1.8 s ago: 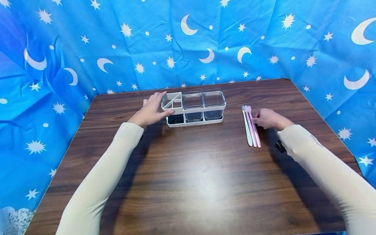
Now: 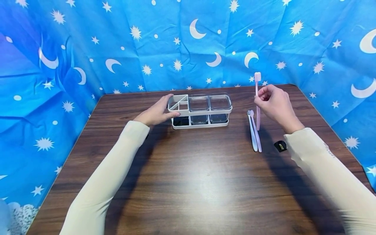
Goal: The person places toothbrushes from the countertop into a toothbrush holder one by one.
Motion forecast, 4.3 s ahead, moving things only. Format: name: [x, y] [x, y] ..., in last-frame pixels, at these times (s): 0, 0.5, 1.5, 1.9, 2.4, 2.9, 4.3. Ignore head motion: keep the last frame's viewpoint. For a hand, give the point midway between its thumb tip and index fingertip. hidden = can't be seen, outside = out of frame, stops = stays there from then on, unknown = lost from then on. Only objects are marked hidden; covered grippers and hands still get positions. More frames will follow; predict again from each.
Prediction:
pink toothbrush: [258, 101] [248, 91] [209, 83] [195, 86] [184, 95] [182, 101] [180, 107]
right hand: [257, 97] [247, 87] [206, 82] [191, 85] [181, 93] [176, 99] [196, 98]

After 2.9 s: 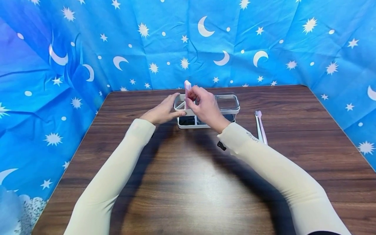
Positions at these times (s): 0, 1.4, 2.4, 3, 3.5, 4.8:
pink toothbrush: [263, 132] [263, 132] [263, 132] [263, 132] [263, 132] [273, 120]
right hand: [183, 98] [202, 97] [243, 93] [261, 105] [261, 121] [266, 115]

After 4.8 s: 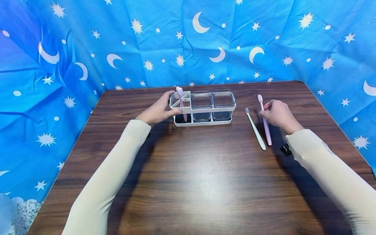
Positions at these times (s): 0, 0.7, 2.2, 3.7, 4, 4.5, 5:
pink toothbrush: [265, 120] [259, 98] [218, 77] [185, 95] [185, 100] [186, 103] [186, 103]
right hand: [262, 112] [259, 91] [217, 74] [184, 90] [182, 96] [183, 100] [188, 98]

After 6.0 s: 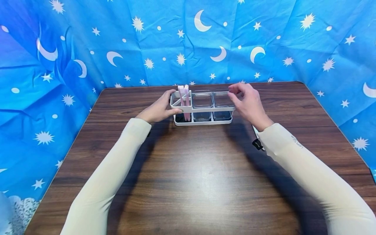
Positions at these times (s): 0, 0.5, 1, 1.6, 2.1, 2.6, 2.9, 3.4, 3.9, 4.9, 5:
pale blue toothbrush: [255, 132] [255, 132] [255, 132] [257, 129] [257, 129] [256, 122] [256, 112] [254, 96] [242, 88] [203, 88] [199, 89]
right hand: [226, 91] [244, 98] [248, 110] [250, 117] [250, 119] [252, 114] [252, 104] [250, 89] [239, 83] [203, 84] [199, 83]

